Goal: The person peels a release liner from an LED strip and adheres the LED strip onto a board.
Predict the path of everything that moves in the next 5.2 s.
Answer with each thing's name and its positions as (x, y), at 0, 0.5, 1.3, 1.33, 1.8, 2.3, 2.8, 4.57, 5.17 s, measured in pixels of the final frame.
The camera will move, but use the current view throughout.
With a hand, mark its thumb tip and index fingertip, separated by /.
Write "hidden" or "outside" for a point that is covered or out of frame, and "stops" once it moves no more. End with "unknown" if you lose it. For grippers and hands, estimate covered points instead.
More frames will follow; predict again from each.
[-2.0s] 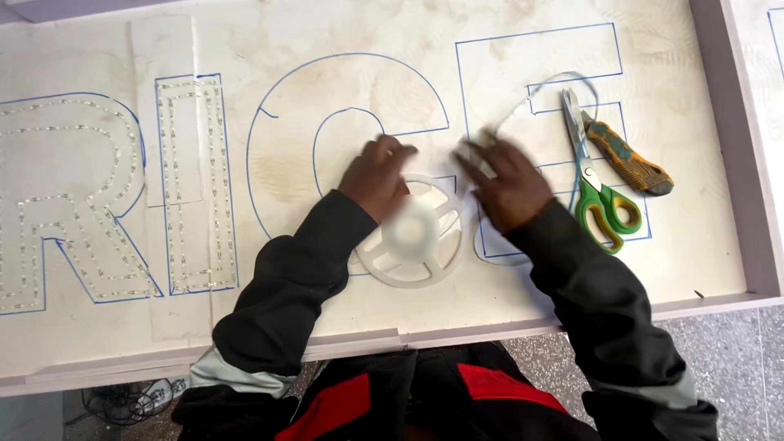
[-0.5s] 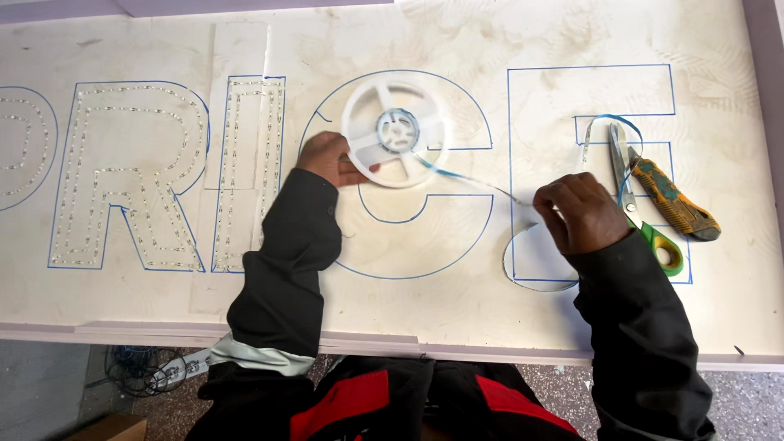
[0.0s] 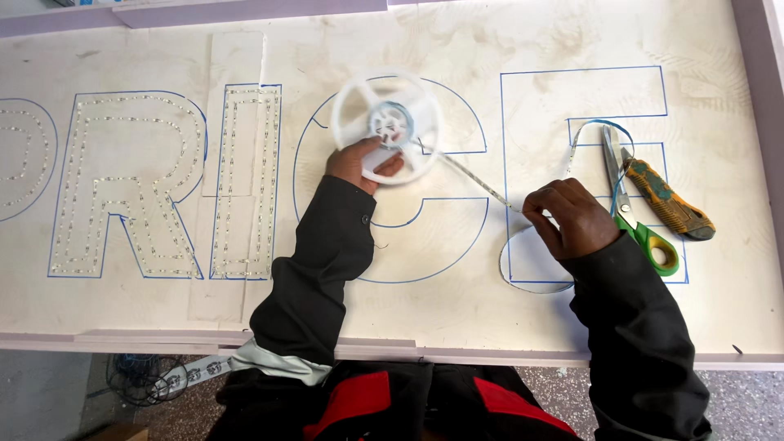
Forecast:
white plastic reel: (388, 125) (325, 97) (288, 147) (291, 151) (344, 187) (341, 198) (472, 243) (307, 179) (328, 187)
LED strip: (508, 203) (531, 199) (583, 179) (584, 184) (546, 217) (558, 217) (541, 201) (561, 248) (535, 221)
left hand: (381, 137)/(381, 135) (316, 134)/(321, 108) (259, 161)/(292, 133) (265, 165)/(296, 138) (293, 194)/(351, 171) (286, 216)/(313, 196) (438, 249)/(409, 215) (315, 205)/(311, 195) (325, 208)/(328, 201)
right hand: (527, 212)/(526, 208) (548, 202)/(546, 204) (664, 201)/(663, 197) (658, 202)/(657, 190) (431, 229)/(431, 218) (578, 232)/(571, 224) (540, 213)/(518, 207) (598, 219)/(619, 213) (456, 234)/(461, 237)

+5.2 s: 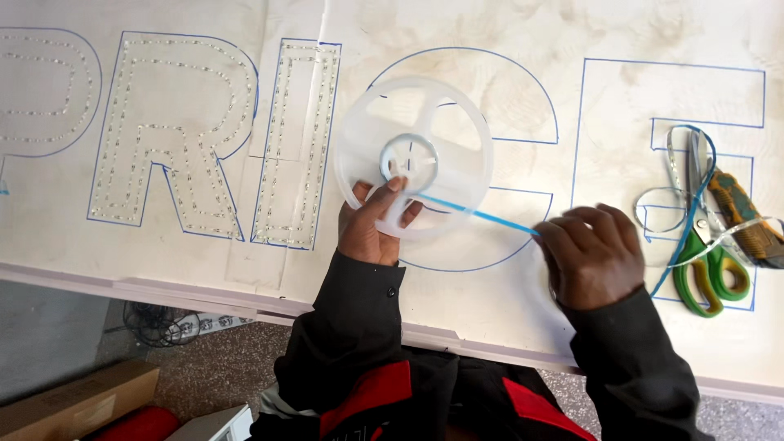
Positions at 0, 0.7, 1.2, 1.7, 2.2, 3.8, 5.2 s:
white plastic reel: (412, 159) (344, 153) (393, 152) (386, 152) (494, 146) (750, 113) (750, 113)
LED strip: (668, 227) (659, 217) (673, 222) (666, 223) (758, 244) (668, 199) (617, 170)
left hand: (397, 181)/(396, 174) (335, 174)/(325, 164) (380, 183)/(369, 178) (361, 172)/(364, 166) (503, 173)/(497, 156) (571, 20)/(583, 0) (470, 217)/(475, 214)
right hand: (538, 226)/(541, 230) (732, 248)/(731, 227) (487, 240)/(511, 202) (550, 286)/(542, 262) (572, 285)/(571, 221) (525, 274)/(544, 262) (487, 235)/(483, 229)

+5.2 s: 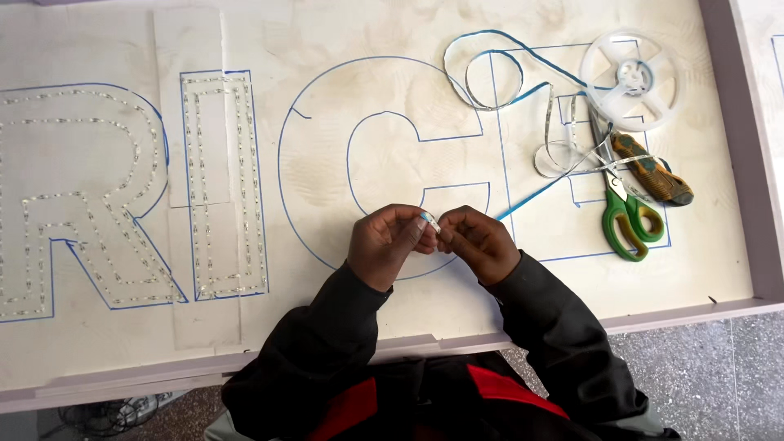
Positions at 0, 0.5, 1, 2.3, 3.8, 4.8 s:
blue release liner: hidden (429, 212) (432, 223) (468, 251) (493, 222) (488, 223)
left hand: (425, 223)/(428, 218) (421, 215)/(424, 216) (428, 226)/(429, 228) (426, 233)/(424, 222) (415, 224)/(417, 202) (431, 242)/(430, 202)
right hand: (444, 236)/(439, 231) (452, 235)/(447, 236) (438, 245)/(439, 228) (468, 236)/(471, 210) (466, 196)/(462, 196) (465, 192)/(462, 191)

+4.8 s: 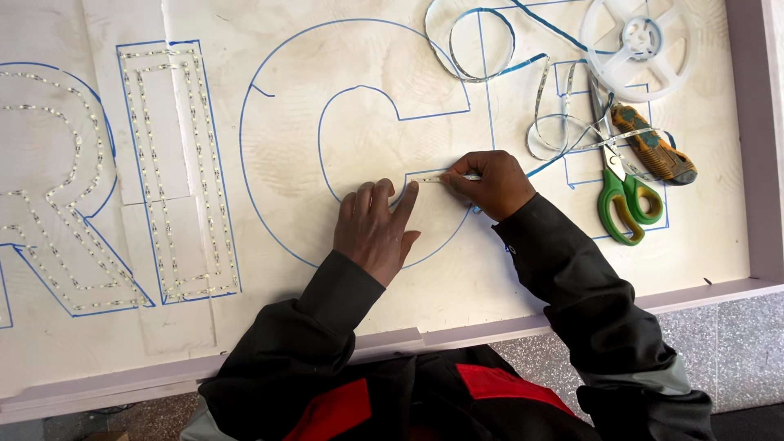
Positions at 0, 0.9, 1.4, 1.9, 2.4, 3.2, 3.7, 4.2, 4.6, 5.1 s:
blue release liner: (475, 209) (474, 210) hidden hidden hidden (501, 163) (507, 158) (509, 161) (496, 158) hidden
left hand: (414, 233)/(412, 188) (428, 236)/(413, 184) (430, 239)/(415, 186) (430, 239)/(413, 185) (430, 235)/(412, 183) (461, 225)/(455, 172) (466, 220)/(468, 168) stops
right hand: (451, 176)/(448, 174) (450, 172)/(448, 172) (450, 174)/(452, 174) (448, 170)/(455, 172) (454, 169)/(464, 174) (490, 164)/(489, 168) (497, 160)/(494, 162) (517, 152)/(515, 159) (487, 176)/(479, 151) (503, 164)/(506, 158)

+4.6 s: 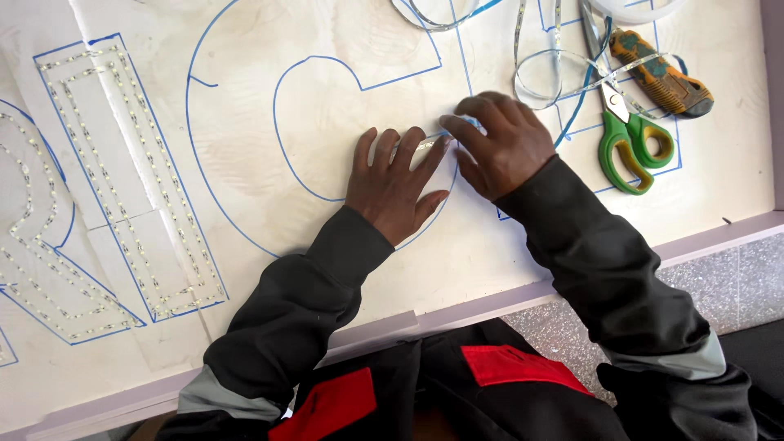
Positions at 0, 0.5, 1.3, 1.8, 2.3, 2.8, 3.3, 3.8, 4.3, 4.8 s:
LED strip: (533, 86) (524, 80) (544, 88) (542, 94) (542, 97) (540, 95) (542, 96) (547, 101) stops
left hand: (446, 192)/(444, 140) (443, 192)/(444, 140) (447, 191)/(449, 139) (446, 190)/(448, 137) (446, 189)/(446, 139) (444, 187)/(447, 138) (437, 188)/(446, 140) (416, 162)/(451, 139) stops
right hand: (464, 144)/(451, 117) (482, 125)/(486, 118) (474, 142)/(465, 125) (466, 139)/(470, 135) (458, 152)/(464, 154) (449, 161)/(451, 152) (458, 160)/(455, 151) (459, 163)/(456, 151) (455, 169)/(453, 158) (464, 170)/(456, 162)

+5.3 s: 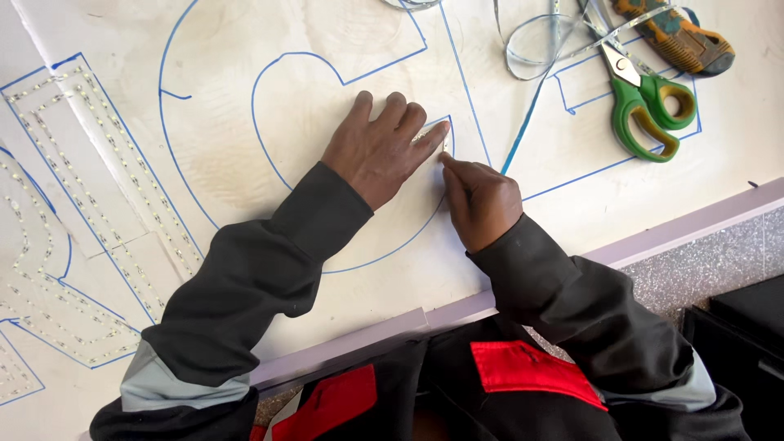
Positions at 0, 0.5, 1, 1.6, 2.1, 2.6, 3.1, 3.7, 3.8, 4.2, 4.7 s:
LED strip: (539, 78) (542, 79) (543, 76) (557, 95) (538, 90) (547, 85) (561, 116) (498, 273) (509, 274) (519, 273) (574, 220)
blue release liner: hidden hidden (443, 229) (448, 184) (448, 183) (447, 243) (454, 308) (422, 318) (422, 318) (422, 318) (480, 270)
left hand: (404, 156)/(442, 126) (406, 161)/(441, 127) (409, 170)/(449, 141) (423, 174)/(451, 156) (448, 189)/(433, 179) (432, 244)/(427, 244) (440, 314)/(435, 315) (367, 187)/(422, 174) (387, 172)/(452, 165) (392, 178)/(453, 166) (405, 167)/(444, 163)
right hand: (451, 166)/(443, 156) (449, 180)/(444, 164) (447, 189)/(444, 170) (465, 198)/(464, 191) (464, 182)/(457, 180) (463, 200)/(447, 193) (459, 231)/(451, 190) (422, 257)/(447, 229) (429, 255)/(452, 228) (441, 254)/(443, 228) (470, 238)/(455, 222)

